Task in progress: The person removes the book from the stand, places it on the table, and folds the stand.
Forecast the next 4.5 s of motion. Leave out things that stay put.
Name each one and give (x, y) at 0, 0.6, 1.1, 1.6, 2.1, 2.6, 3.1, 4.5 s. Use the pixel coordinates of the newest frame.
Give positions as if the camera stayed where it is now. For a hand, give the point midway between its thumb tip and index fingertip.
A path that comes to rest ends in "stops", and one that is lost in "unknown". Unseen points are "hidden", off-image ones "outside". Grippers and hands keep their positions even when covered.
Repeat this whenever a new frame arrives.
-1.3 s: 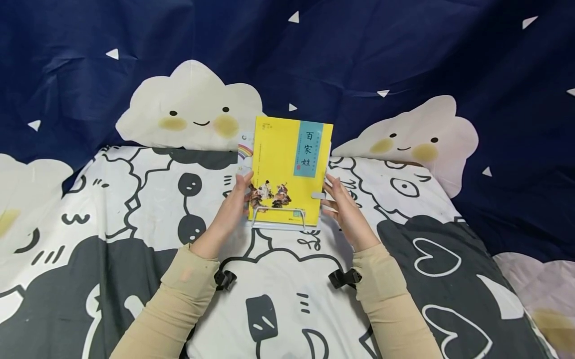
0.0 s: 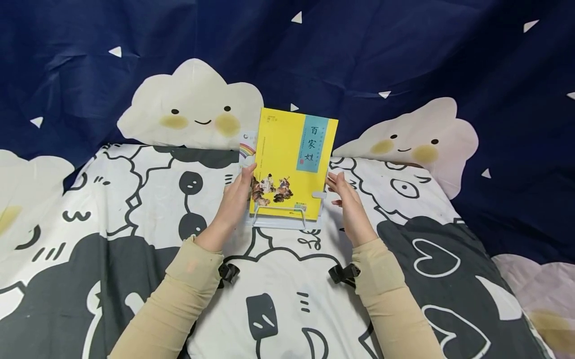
yellow book: (294, 165) (298, 154) (303, 142) (308, 133) (304, 136) (300, 137) (290, 137) (259, 156)
left hand: (258, 165) (259, 155) (269, 158) (268, 154) (267, 154) (263, 155) (253, 162) (222, 169)
right hand: (340, 172) (340, 164) (342, 160) (345, 155) (345, 157) (340, 159) (332, 161) (302, 180)

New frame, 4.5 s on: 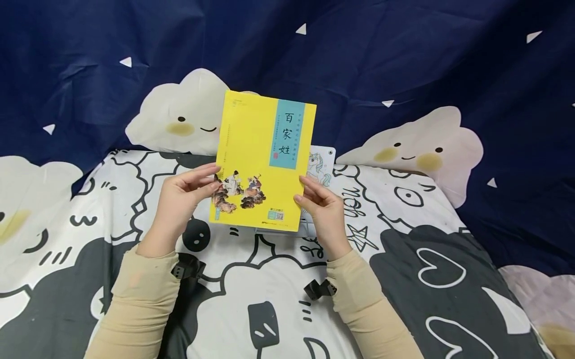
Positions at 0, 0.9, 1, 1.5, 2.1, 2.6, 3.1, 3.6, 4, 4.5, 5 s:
yellow book: (263, 163) (231, 177) (227, 180) (214, 188) (197, 192) (192, 197) (194, 204) (197, 209) (197, 213) stops
left hand: (226, 175) (199, 174) (195, 174) (185, 177) (172, 178) (169, 184) (169, 191) (174, 197) (175, 201) stops
right hand: (305, 186) (275, 198) (271, 199) (255, 205) (238, 209) (232, 214) (231, 220) (232, 223) stops

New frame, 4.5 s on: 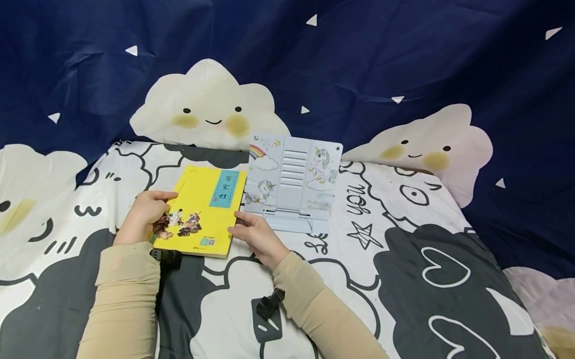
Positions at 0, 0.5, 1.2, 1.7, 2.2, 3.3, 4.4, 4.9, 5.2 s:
pale blue unicorn book stand: (292, 182) (292, 182) (292, 182) (292, 182) (292, 182) (293, 183) (301, 183) stops
left hand: (179, 199) (178, 198) (182, 179) (205, 165) (232, 169) (255, 181) (260, 176) (264, 172) (266, 181)
right hand: (237, 220) (237, 219) (250, 203) (276, 185) (299, 177) (348, 172) (351, 179) (354, 185) (353, 189)

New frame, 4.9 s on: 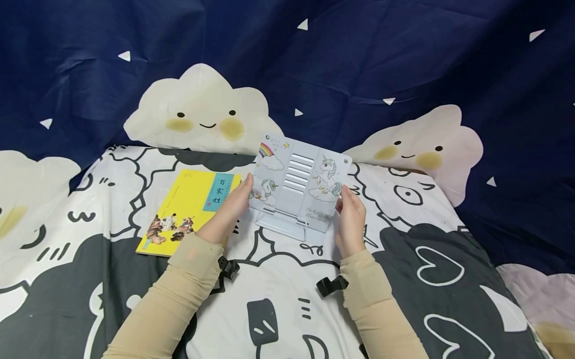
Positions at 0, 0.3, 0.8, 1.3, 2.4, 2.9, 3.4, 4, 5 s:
pale blue unicorn book stand: (296, 185) (297, 186) (297, 188) (298, 187) (305, 186) (305, 187) (308, 188) (313, 191) (315, 192)
left hand: (258, 174) (261, 183) (272, 204) (276, 203) (275, 196) (290, 207) (287, 202) (283, 195) (288, 201)
right hand: (348, 186) (347, 190) (346, 202) (347, 204) (333, 215) (332, 214) (327, 224) (319, 233) (314, 229)

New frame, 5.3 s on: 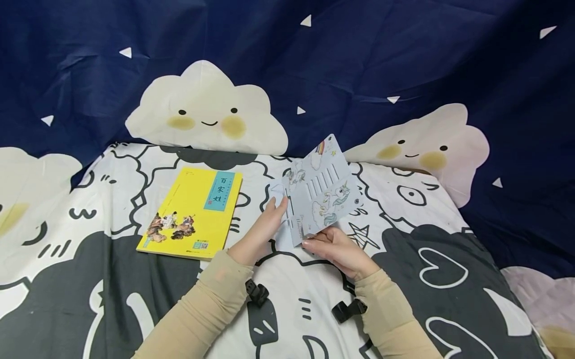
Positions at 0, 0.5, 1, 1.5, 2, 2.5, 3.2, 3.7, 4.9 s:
pale blue unicorn book stand: (315, 191) (313, 194) (313, 196) (310, 192) (302, 195) (297, 198) (297, 200) (298, 200) (309, 189)
left hand: (286, 197) (283, 195) (286, 190) (302, 190) (297, 180) (287, 174) (288, 175) (289, 175) (318, 198)
right hand: (309, 234) (300, 237) (310, 224) (313, 217) (295, 231) (311, 215) (326, 223) (323, 233) (334, 201)

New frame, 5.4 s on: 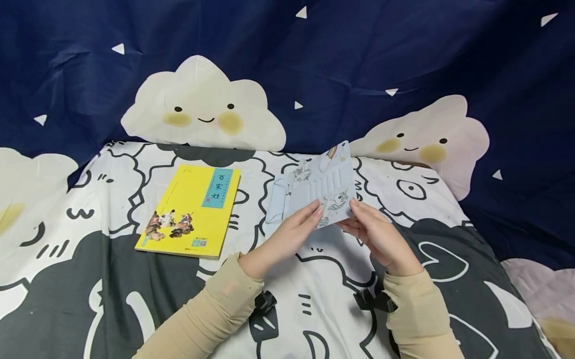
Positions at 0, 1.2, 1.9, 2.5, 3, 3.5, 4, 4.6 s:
pale blue unicorn book stand: (314, 193) (318, 204) stops
left hand: (327, 205) (338, 226) (337, 230) (321, 210) (290, 194) (288, 203) (296, 216) (299, 221)
right hand: (348, 199) (367, 225) stops

